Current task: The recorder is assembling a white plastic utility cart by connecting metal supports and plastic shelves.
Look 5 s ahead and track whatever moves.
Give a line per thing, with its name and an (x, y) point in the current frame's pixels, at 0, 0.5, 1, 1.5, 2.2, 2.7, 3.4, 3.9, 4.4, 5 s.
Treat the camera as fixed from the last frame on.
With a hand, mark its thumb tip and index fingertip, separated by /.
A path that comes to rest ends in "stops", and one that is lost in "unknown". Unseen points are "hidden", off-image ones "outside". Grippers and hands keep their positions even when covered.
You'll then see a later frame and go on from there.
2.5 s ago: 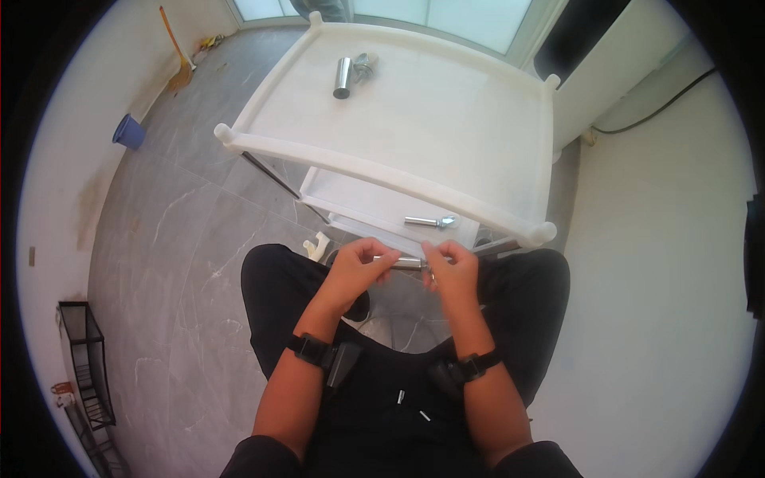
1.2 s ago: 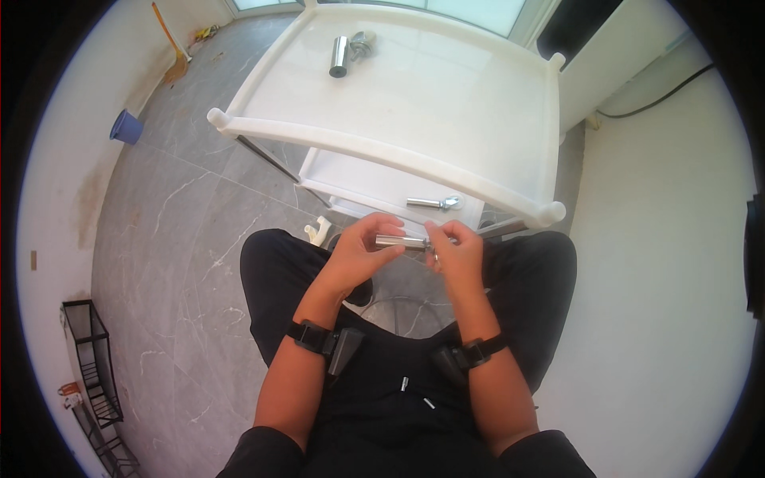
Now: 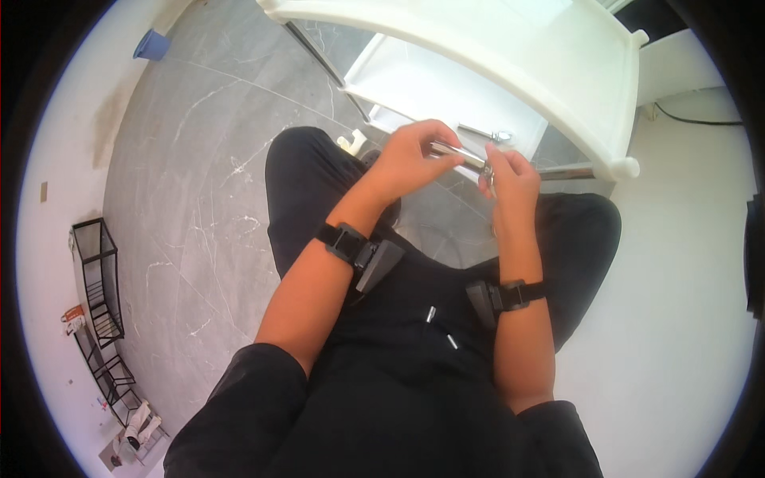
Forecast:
caster wheel with chrome tube: (467, 159) (478, 163) (461, 162) (428, 106) stops
short chrome tube: outside outside outside outside outside outside (378, 126) (426, 143) (430, 143) (434, 140)
white swivel caster wheel: outside outside outside outside outside outside (435, 134) (459, 165) (461, 172) (464, 178)
left hand: (459, 158)/(455, 150) (463, 165)/(462, 152) (448, 159)/(445, 149) (413, 105)/(409, 101) (427, 121)/(424, 132) outside (376, 124)/(385, 101) (430, 135)/(426, 131) (440, 146)/(432, 132) (442, 153)/(437, 124)
right hand: (487, 149)/(489, 169) (496, 144)/(492, 155) (486, 140)/(479, 151) (480, 157)/(473, 158) (467, 39)/(458, 23) outside (427, 133)/(427, 129) (450, 160)/(446, 169) (466, 148)/(455, 165) (462, 157)/(453, 173)

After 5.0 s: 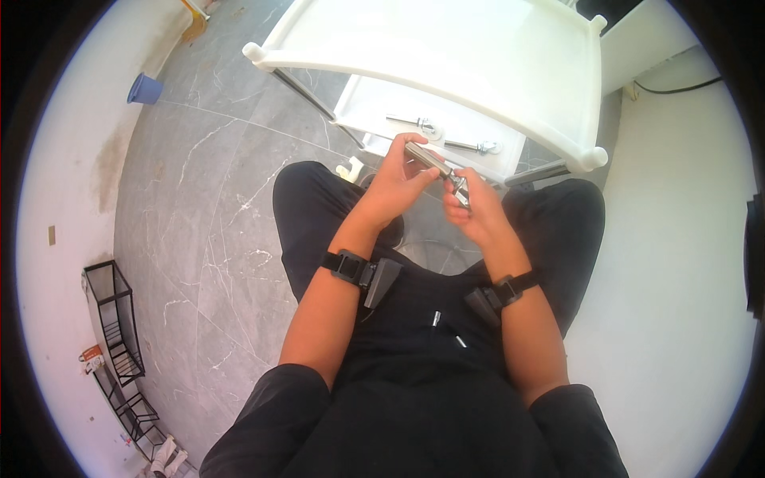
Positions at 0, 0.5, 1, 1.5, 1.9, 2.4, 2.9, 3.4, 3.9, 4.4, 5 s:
white swivel caster wheel: (461, 192) (460, 185) (463, 184) (463, 183) (462, 185) (464, 184) (457, 177) (458, 180) (456, 180) (448, 171) (451, 180)
left hand: (436, 170)/(429, 142) (429, 159)/(416, 130) (426, 156)/(417, 133) (427, 152)/(425, 134) (428, 158)/(426, 141) (433, 156)/(430, 137) (431, 164)/(430, 144) (431, 170)/(436, 157) (432, 163)/(431, 151) (431, 158)/(432, 156) (416, 137)/(426, 155)
right hand: (457, 171)/(450, 188) (460, 164)/(455, 184) (463, 164)/(457, 183) (464, 160)/(454, 182) (461, 163)/(454, 182) (462, 161)/(455, 181) (458, 160)/(450, 182) (458, 163)/(449, 186) (456, 162)/(449, 182) (455, 161)/(452, 179) (441, 173)/(444, 176)

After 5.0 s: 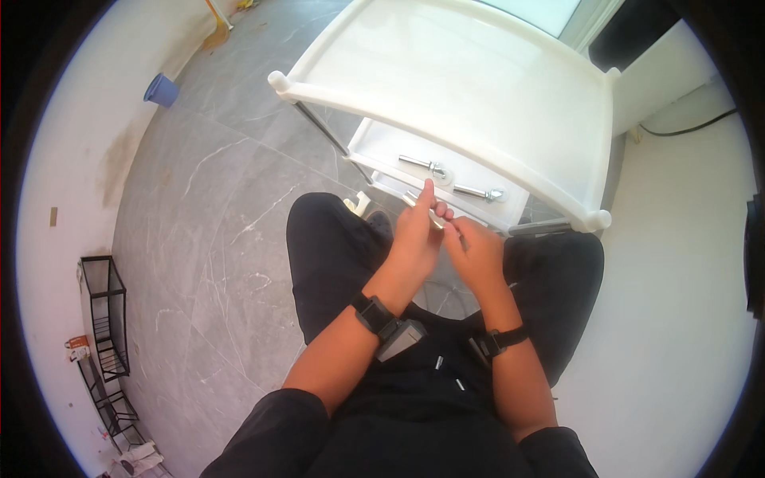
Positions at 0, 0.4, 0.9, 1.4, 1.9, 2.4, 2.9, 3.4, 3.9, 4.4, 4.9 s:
short chrome tube: (423, 210) (431, 211) (412, 208) (418, 208) (435, 210) (442, 203) (441, 201) (434, 203) (429, 196) (430, 202) (444, 203)
white swivel caster wheel: (458, 231) (460, 238) (461, 230) (468, 225) (485, 225) (491, 221) (488, 220) (477, 222) (470, 219) (479, 217) (492, 216)
left hand: (427, 185)/(435, 204) (444, 192)/(456, 205) (430, 193)/(454, 183) (424, 191)/(453, 198) (453, 207)/(450, 205) (445, 202)/(448, 201) (443, 200)/(451, 198) (448, 209)/(450, 198) (445, 202)/(441, 192) (443, 202)/(442, 202) (453, 206)/(454, 201)
right hand: (449, 224)/(452, 226) (461, 217)/(449, 233) (443, 245)/(458, 219) (458, 223)/(457, 208) (471, 220)/(469, 210) (476, 216)/(480, 203) (472, 215)/(477, 203) (465, 219)/(469, 204) (483, 208)/(465, 207) (461, 221)/(472, 202) (475, 219)/(486, 201)

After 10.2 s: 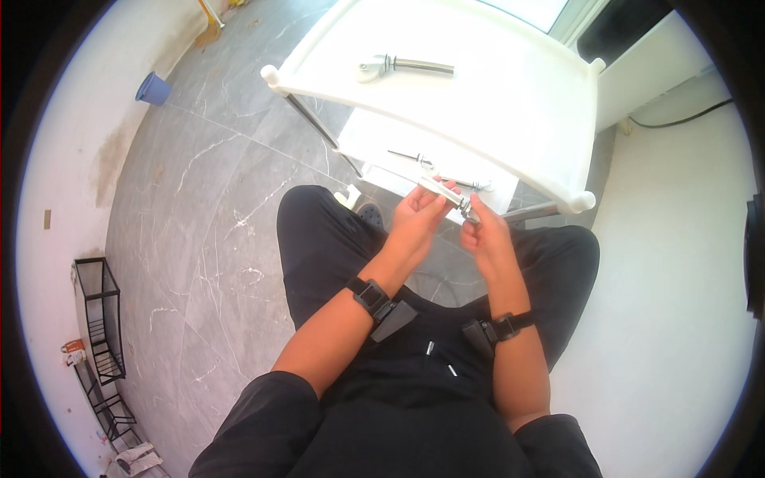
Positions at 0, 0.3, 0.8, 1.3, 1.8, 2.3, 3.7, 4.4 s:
short chrome tube: (440, 190) (434, 197) (438, 190) (469, 183) (463, 192) (460, 203) (444, 229) (469, 271)
white swivel caster wheel: (470, 214) (462, 217) (462, 216) (469, 224) (457, 235) hidden (445, 268) hidden
caster wheel with chrome tube: (403, 65) (403, 65) (403, 65) (402, 64) (406, 219) (416, 167) (403, 235) (423, 265)
left hand: (443, 192)/(443, 178) (440, 196)/(439, 188) (433, 198)/(436, 201) (399, 74)/(405, 56) (418, 214)/(417, 210) (424, 172)/(415, 171) (415, 237)/(401, 243) (426, 269)/(421, 269)
right hand: (474, 197)/(469, 206) (465, 200)/(466, 212) (463, 201)/(463, 206) (470, 204)/(467, 207) (452, 212)/(452, 210) (456, 216)/(460, 220) (441, 245)/(448, 243) (457, 278)/(462, 279)

